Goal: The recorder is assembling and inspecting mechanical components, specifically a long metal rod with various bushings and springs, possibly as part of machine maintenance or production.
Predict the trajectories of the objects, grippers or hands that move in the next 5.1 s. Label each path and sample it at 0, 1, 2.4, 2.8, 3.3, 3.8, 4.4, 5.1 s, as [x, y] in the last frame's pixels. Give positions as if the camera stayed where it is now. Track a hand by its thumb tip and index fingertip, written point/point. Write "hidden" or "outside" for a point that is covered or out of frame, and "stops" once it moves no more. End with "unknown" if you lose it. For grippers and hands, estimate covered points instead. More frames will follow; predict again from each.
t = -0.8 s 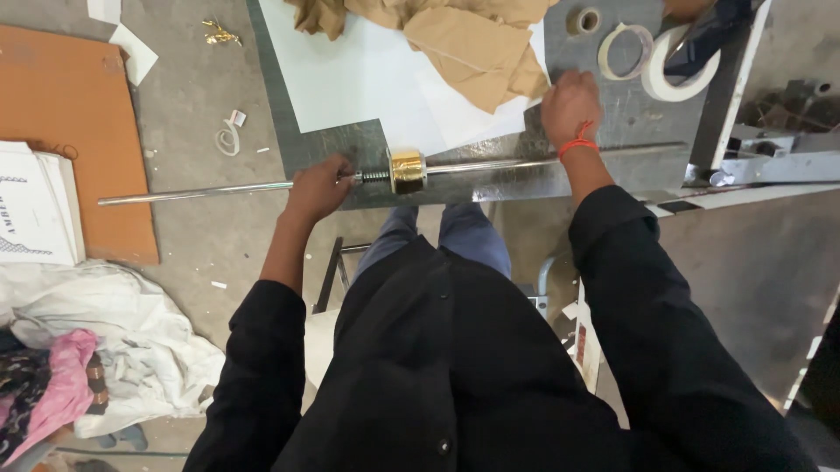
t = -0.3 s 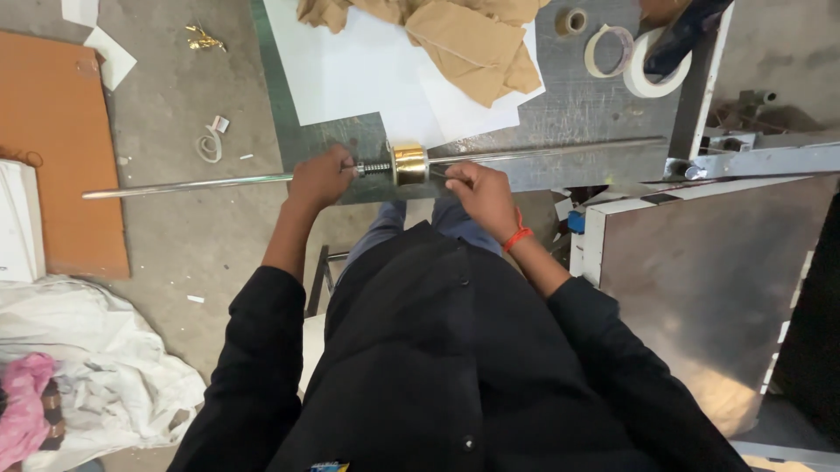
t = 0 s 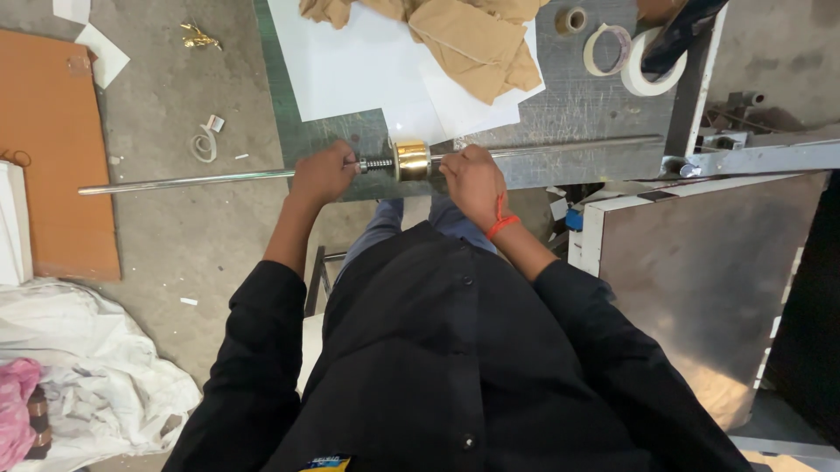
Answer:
left hand: [358, 168]/[348, 159] [358, 169]/[348, 161] [358, 175]/[359, 171] [360, 169]/[358, 164] [370, 186]/[367, 153] [386, 178]/[388, 151] [361, 180]/[355, 164] [355, 157]/[349, 176]
right hand: [443, 169]/[445, 166] [432, 183]/[427, 166] [416, 186]/[427, 185] [422, 184]/[431, 177] [450, 161]/[446, 163] [456, 155]/[453, 165] [452, 159]/[446, 167] [441, 161]/[436, 161]

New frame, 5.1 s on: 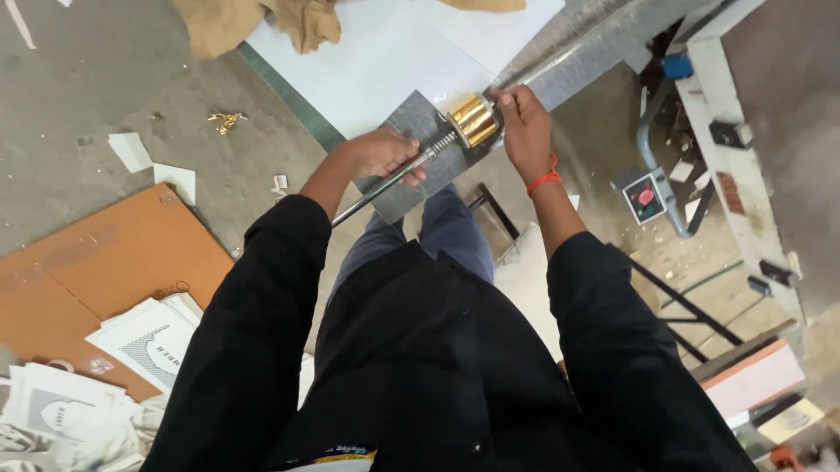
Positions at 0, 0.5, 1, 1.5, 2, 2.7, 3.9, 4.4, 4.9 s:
left hand: [417, 142]/[421, 162] [430, 143]/[431, 159] [437, 144]/[437, 163] [441, 148]/[439, 164] [441, 151]/[437, 165] [444, 155]/[439, 166] [440, 146]/[431, 166] [447, 155]/[432, 161] [444, 155]/[433, 151]
right hand: [506, 94]/[500, 98] [499, 97]/[493, 107] [498, 139]/[493, 130] [457, 177]/[458, 171] [453, 168]/[456, 165] [450, 165]/[450, 171] [445, 162]/[449, 167] [564, 71]/[559, 78] outside

